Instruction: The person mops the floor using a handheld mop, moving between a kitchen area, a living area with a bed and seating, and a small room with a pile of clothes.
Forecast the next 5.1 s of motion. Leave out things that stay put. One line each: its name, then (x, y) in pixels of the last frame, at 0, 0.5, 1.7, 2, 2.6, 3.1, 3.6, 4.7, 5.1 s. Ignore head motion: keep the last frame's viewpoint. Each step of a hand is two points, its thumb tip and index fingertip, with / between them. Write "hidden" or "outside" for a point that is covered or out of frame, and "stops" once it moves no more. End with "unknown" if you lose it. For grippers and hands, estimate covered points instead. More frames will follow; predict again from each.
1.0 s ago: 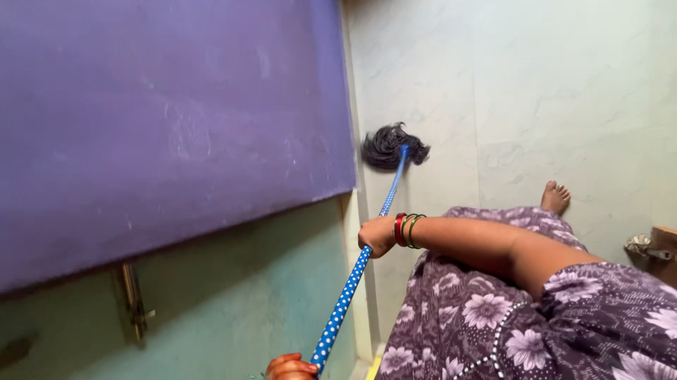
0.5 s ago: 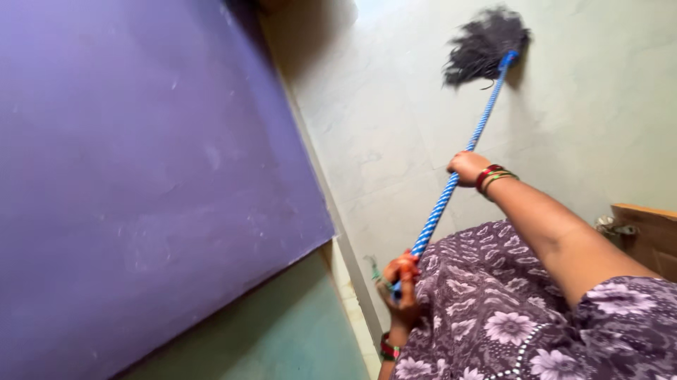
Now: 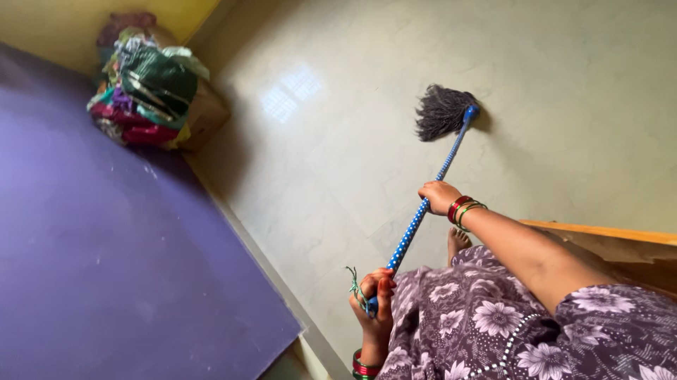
blue polka-dot mop with dark strings: (444, 171) (485, 100) outside outside outside (606, 6) outside outside outside
left hand: (385, 277)/(392, 285) (475, 184)/(472, 187) outside outside outside outside outside outside outside
right hand: (427, 203)/(427, 201) (461, 140)/(463, 141) outside outside outside (562, 111)/(564, 104) outside outside outside

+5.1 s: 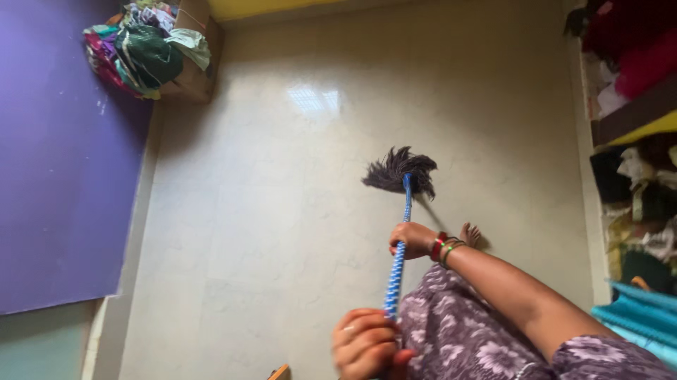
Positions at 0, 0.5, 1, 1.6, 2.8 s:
blue polka-dot mop with dark strings: (407, 215) (493, 117) (498, 199) (386, 343) outside
left hand: (417, 340)/(396, 345) (445, 182)/(449, 191) (422, 264)/(416, 276) outside outside
right hand: (395, 250)/(403, 248) (467, 167)/(471, 166) (453, 233)/(456, 235) outside/(371, 374) outside

